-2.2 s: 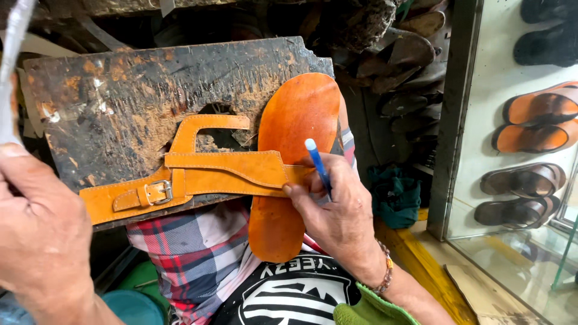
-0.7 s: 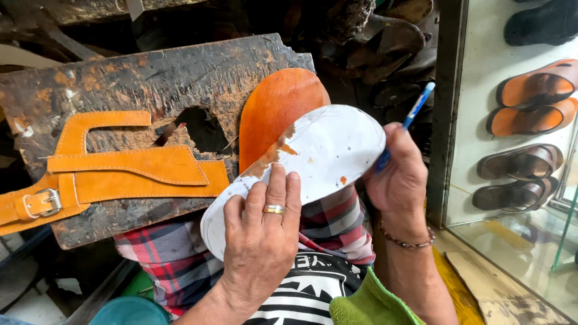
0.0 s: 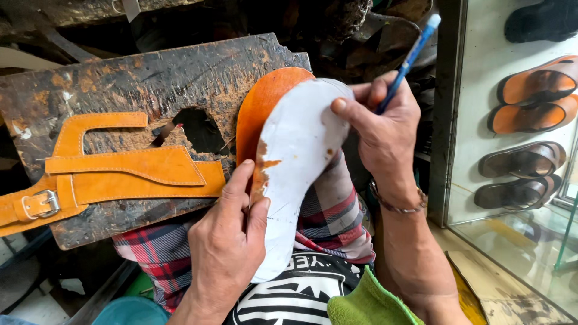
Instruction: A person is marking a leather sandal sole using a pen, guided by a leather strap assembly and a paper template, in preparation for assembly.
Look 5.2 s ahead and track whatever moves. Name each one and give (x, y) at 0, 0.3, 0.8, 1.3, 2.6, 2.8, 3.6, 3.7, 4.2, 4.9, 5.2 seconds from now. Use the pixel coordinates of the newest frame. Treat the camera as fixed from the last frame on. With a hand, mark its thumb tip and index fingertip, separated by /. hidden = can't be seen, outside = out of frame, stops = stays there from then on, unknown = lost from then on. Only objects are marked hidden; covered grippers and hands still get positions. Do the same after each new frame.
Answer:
white paper sole template: (289, 172) (274, 170) (272, 171) (273, 168) (282, 131) (280, 116) (277, 117) (278, 116) (277, 115) (275, 124) (276, 125)
blue pen: (406, 69) (386, 81) (382, 90) (381, 86) (375, 82) (375, 82) (370, 86) (369, 86) (369, 83) (383, 78) (351, 95)
orange leather sole: (257, 113) (242, 150) (298, 205) (302, 199) (305, 215) (302, 220) (300, 231) (300, 236) hidden hidden hidden
left hand: (265, 203)/(244, 165) (251, 199)/(233, 163) (243, 193)/(228, 158) (245, 188)/(228, 153) (310, 161)/(287, 120) (301, 157)/(284, 119) (300, 172)/(282, 119) (301, 170)/(282, 119) (302, 167)/(283, 118) (298, 167)/(291, 125) (297, 169)/(290, 126)
right hand: (339, 101)/(376, 101) (329, 114)/(363, 109) (325, 116)/(357, 116) (323, 108)/(355, 111) (317, 103)/(349, 108) (317, 104)/(348, 109) (316, 104)/(347, 109) (316, 105)/(346, 109) (316, 104)/(346, 107) (373, 76)/(354, 92) (319, 93)/(321, 94)

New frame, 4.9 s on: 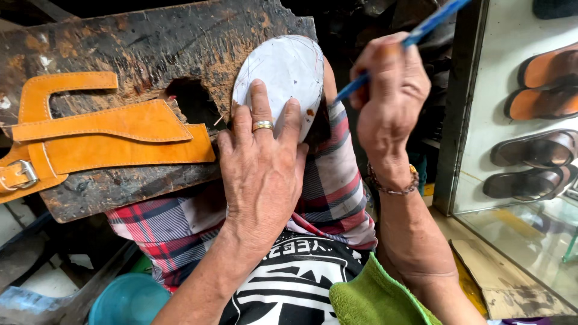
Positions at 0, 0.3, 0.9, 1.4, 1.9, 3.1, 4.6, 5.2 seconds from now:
white paper sole template: (278, 99) (278, 101) (278, 99) (275, 103) (276, 105) (274, 105) (97, 99) (100, 121)
blue pen: (402, 45) (364, 66) (357, 64) (342, 63) (347, 86) (350, 79) (364, 86) (353, 88)
left hand: (301, 148)/(295, 101) (300, 150)/(294, 103) (301, 150)/(293, 104) (301, 152)/(291, 111) (297, 147)/(291, 111) (300, 150)/(291, 113) (215, 132)/(153, 89) (275, 149)/(265, 96)
right hand: (390, 42)/(367, 62) (327, 63)/(330, 66) (320, 62)/(324, 65) (302, 70)/(312, 71) (308, 88)/(313, 85) (316, 84)/(319, 84) (319, 83)/(324, 77) (312, 84)/(316, 79)

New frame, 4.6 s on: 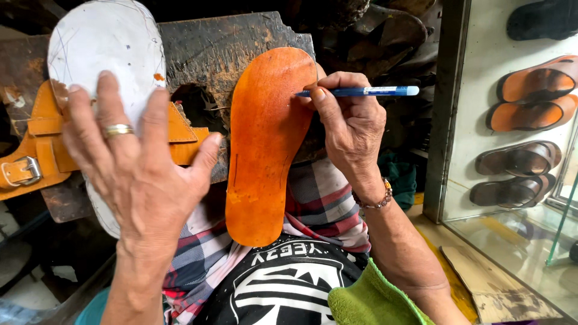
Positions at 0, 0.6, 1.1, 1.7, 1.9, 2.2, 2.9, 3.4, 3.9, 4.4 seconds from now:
white paper sole template: (113, 99) (114, 120) stops
blue pen: (358, 92) (348, 94) (351, 95) (347, 98) (347, 96) (345, 99) (345, 97) (345, 95) (346, 93) (344, 98)
left hand: (220, 133)/(165, 92) (276, 150)/(267, 101) stops
right hand: (317, 89)/(322, 84) (311, 90)/(314, 86) (312, 90)/(316, 88) (310, 94)/(313, 93) (309, 93)/(314, 91) (306, 97)/(311, 97) (305, 95)/(310, 96) (306, 93)/(311, 92) (310, 88)/(312, 85) (305, 97)/(309, 97)

